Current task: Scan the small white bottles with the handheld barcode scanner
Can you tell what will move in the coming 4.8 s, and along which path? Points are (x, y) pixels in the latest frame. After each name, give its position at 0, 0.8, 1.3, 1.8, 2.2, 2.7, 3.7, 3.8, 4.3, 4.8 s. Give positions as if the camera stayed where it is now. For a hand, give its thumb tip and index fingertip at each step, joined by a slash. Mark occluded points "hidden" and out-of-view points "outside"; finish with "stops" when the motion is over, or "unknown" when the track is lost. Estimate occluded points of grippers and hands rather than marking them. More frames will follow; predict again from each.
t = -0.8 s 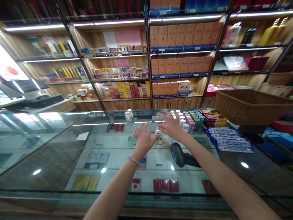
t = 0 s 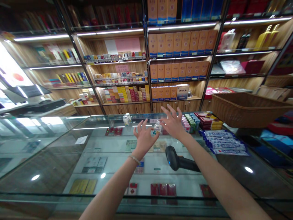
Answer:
small white bottle: (157, 128) (163, 121) (162, 121) (160, 122) (161, 126) (160, 126) stops
black handheld barcode scanner: (175, 159) (175, 159) (175, 159) (175, 159) (175, 159) (175, 159) (177, 140) (176, 141) stops
left hand: (158, 134)/(155, 132) (163, 125)/(161, 121) (159, 122)/(158, 119) (158, 128)/(155, 121) (158, 131)/(156, 125) (158, 131)/(155, 125) (156, 130)/(153, 125) stops
right hand: (161, 123)/(160, 121) (169, 113)/(170, 113) (168, 121)/(167, 116) (168, 122)/(167, 117) (171, 129)/(169, 120) (178, 173)/(177, 150) (178, 151)/(175, 140) (177, 152)/(175, 141) (180, 154)/(177, 142) (182, 152)/(179, 143)

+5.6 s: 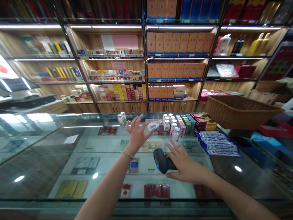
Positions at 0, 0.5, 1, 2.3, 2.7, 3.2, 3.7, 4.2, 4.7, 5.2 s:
small white bottle: (153, 125) (156, 125) (158, 126) (158, 125) (166, 126) stops
left hand: (151, 130)/(149, 125) (153, 130)/(150, 125) (156, 132)/(152, 125) (160, 131)/(156, 126) (163, 130)/(161, 129) (165, 133)/(163, 132) (164, 133)/(163, 134) (164, 132)/(163, 133) (164, 131)/(163, 132) (162, 130)/(160, 124)
right hand: (168, 176)/(165, 158) (163, 122)/(164, 119) (162, 119)/(163, 121) (162, 119)/(164, 118) (166, 126)/(167, 124) (168, 129)/(168, 125) (170, 128)/(170, 125) (169, 126)/(170, 124) (169, 126)/(169, 124) (168, 123)/(168, 119)

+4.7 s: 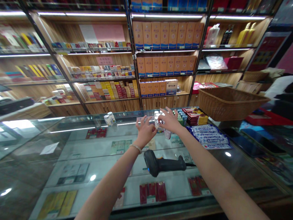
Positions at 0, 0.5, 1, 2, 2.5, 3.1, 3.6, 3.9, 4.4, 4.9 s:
small white bottle: (108, 120) (108, 120) (108, 120) (108, 120) (108, 120) (107, 124) (110, 129) (115, 131) (124, 135) (125, 135)
left hand: (156, 131)/(154, 131) (153, 130)/(151, 124) (136, 131)/(132, 120) (105, 133)/(95, 125) (104, 135)/(95, 127) (105, 136)/(96, 130) (109, 136)/(98, 130) (115, 138)/(106, 130) (124, 143)/(120, 134) (124, 141)/(124, 139)
right hand: (160, 125)/(160, 123) (159, 122)/(158, 117) (154, 123)/(151, 113) (126, 126)/(124, 115) (114, 126)/(113, 116) (104, 124)/(106, 119) (107, 126)/(107, 124) (114, 129)/(113, 128) (123, 132)/(121, 131) (125, 132)/(122, 130)

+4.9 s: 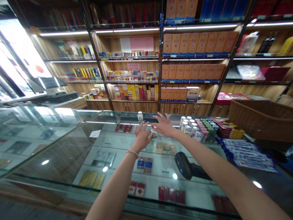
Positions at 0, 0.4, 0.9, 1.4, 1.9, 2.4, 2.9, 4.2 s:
small white bottle: (154, 132) (163, 128) (179, 128) (182, 131) (181, 131) (174, 125) (173, 127) (173, 128)
black handheld barcode scanner: (186, 167) (186, 167) (186, 167) (186, 167) (186, 167) (186, 167) (185, 165) (194, 150)
left hand: (153, 137)/(152, 135) (161, 134)/(160, 133) (177, 134)/(174, 132) (179, 136)/(177, 133) (181, 137)/(177, 135) (175, 131)/(171, 130) (173, 133)/(171, 131) (173, 133)/(170, 131)
right hand: (155, 129)/(152, 127) (165, 123)/(163, 120) (180, 137)/(182, 121) (183, 139)/(187, 123) (183, 140)/(184, 123) (185, 143)/(185, 125) (191, 180)/(188, 161) (200, 164)/(195, 150)

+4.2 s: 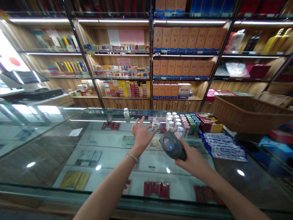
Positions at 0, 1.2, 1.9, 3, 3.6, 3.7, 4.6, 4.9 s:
black handheld barcode scanner: (173, 147) (166, 153) (165, 160) (165, 160) (165, 160) (165, 160) (165, 158) (174, 139)
left hand: (155, 130)/(153, 129) (155, 130)/(152, 128) (155, 129)/(153, 127) (161, 133)/(155, 127) (156, 126)/(154, 123) (155, 125)/(154, 123) (148, 123)/(148, 125) (148, 123)/(148, 126)
right hand: (177, 159)/(174, 146) (173, 162)/(171, 154) (170, 177)/(167, 157) (157, 116)/(163, 118) (162, 116)/(169, 122) (164, 116)/(169, 124) (170, 167)/(168, 158) (177, 148)/(174, 149)

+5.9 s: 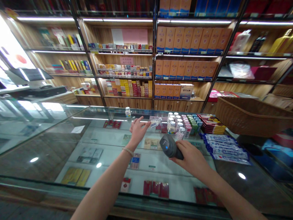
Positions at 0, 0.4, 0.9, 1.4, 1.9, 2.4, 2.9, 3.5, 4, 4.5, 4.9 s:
small white bottle: (154, 123) (154, 123) (155, 122) (160, 123) (168, 125) (171, 129) stops
black handheld barcode scanner: (170, 148) (165, 160) stops
left hand: (149, 122)/(149, 125) (150, 122)/(150, 125) (156, 126)/(152, 121) (159, 129)/(155, 122) (162, 129)/(160, 128) (168, 134)/(166, 134) (168, 134)/(167, 134) (170, 135)/(172, 127) (169, 134)/(171, 125) (160, 130)/(161, 117) (146, 132)/(146, 120)
right hand: (172, 157)/(173, 151) (166, 171)/(168, 159) (170, 130)/(169, 128) (166, 117)/(166, 120) (168, 120)/(169, 118) (169, 130)/(169, 126) (172, 131)/(171, 126) (176, 135)/(175, 126) (176, 133)/(174, 125) (171, 133)/(171, 120) (170, 134)/(170, 122)

